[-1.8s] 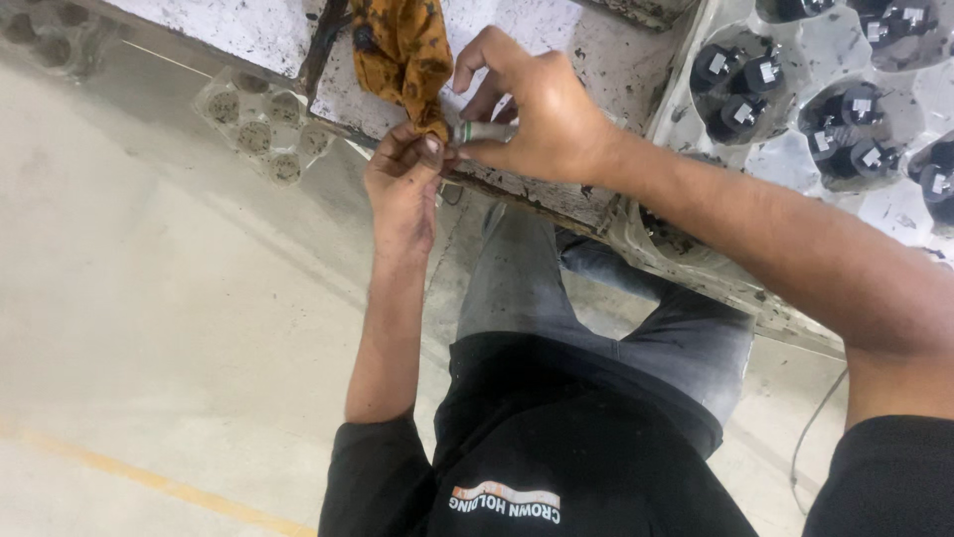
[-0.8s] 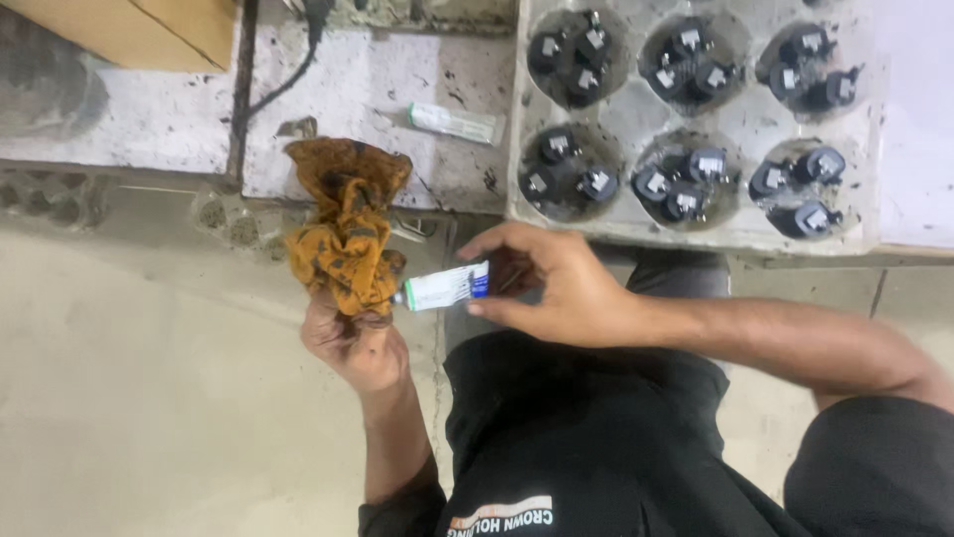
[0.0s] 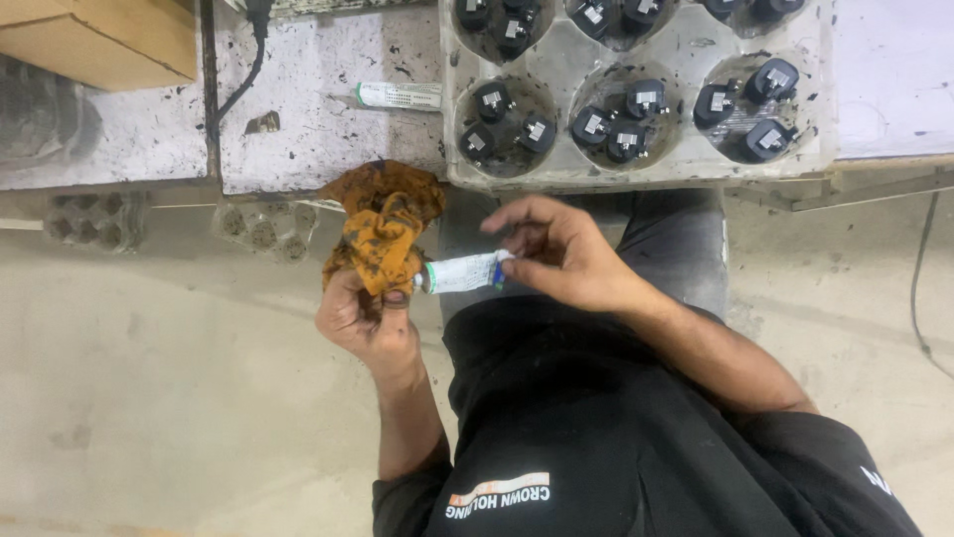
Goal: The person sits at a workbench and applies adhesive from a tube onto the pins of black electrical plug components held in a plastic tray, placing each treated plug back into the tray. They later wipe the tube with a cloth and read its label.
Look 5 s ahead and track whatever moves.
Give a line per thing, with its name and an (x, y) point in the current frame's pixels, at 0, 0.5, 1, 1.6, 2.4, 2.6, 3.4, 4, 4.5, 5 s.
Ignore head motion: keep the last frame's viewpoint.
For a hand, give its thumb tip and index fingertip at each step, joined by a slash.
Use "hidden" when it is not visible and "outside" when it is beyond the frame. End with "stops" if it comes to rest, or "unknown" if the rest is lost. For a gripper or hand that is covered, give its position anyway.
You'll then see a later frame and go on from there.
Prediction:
stained orange cloth: (382, 228) (417, 227) (427, 239) (453, 237) (455, 242) (458, 245) (457, 245) (469, 243) stops
white adhesive tube with green band and blue end: (465, 273) (488, 289) (487, 287) (495, 294) (493, 293) (493, 295) (498, 292) (503, 297) (501, 300) (507, 310)
left hand: (394, 279)/(386, 268) (428, 283)/(420, 277) (432, 283)/(420, 283) (448, 277)/(438, 274) (449, 279)/(433, 277) (445, 279)/(432, 275) (455, 279)/(442, 278) (465, 279)/(450, 279) (466, 280)/(453, 275) (447, 291)/(436, 279)
right hand: (506, 271)/(490, 229) (489, 316)/(498, 302) (502, 302)/(509, 287) (503, 312)/(500, 304) (518, 299)/(517, 296) (521, 301)/(521, 301) (532, 306)/(521, 299) (528, 308)/(515, 299) (537, 311)/(514, 305) (539, 334)/(520, 327)

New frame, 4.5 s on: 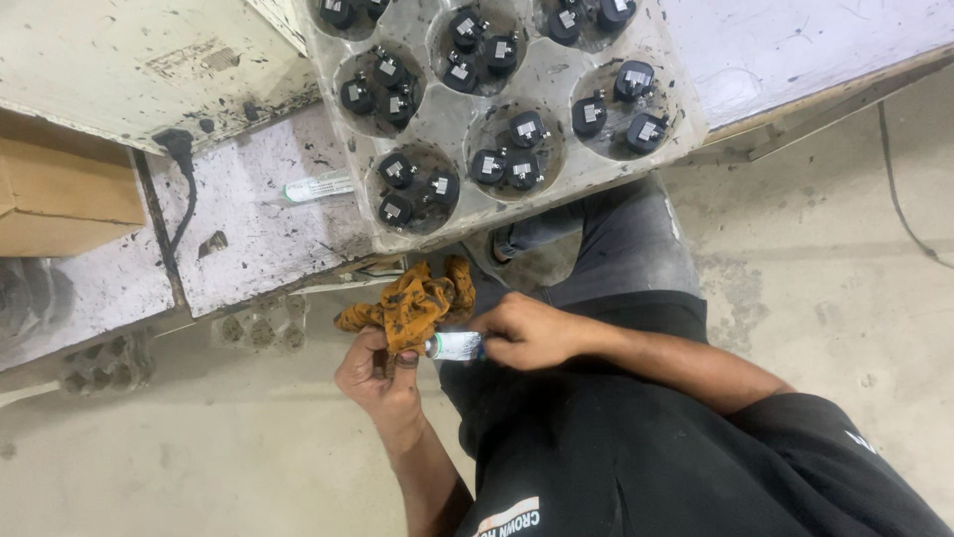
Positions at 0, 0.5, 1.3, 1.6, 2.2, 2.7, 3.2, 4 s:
stained orange cloth: (410, 306) (408, 311) (419, 304) (415, 303) (433, 296) (439, 297) (442, 293) (444, 290)
white adhesive tube with green band and blue end: (458, 346) (459, 356) (468, 338) (465, 334) (462, 352) (469, 354) (473, 355) (477, 352)
left hand: (414, 339)/(403, 338) (397, 355)/(387, 346) (423, 341)/(411, 339) (413, 344)/(405, 336) (406, 336)/(396, 308) (413, 330)/(412, 305) (418, 332)/(417, 305) (430, 325)/(426, 300)
right hand: (493, 346)/(472, 346) (495, 370)/(477, 367) (479, 345)/(483, 348) (478, 356)/(465, 326) (502, 368)/(490, 369) (497, 372)/(492, 373) (502, 362)/(492, 364) (515, 365)/(506, 365)

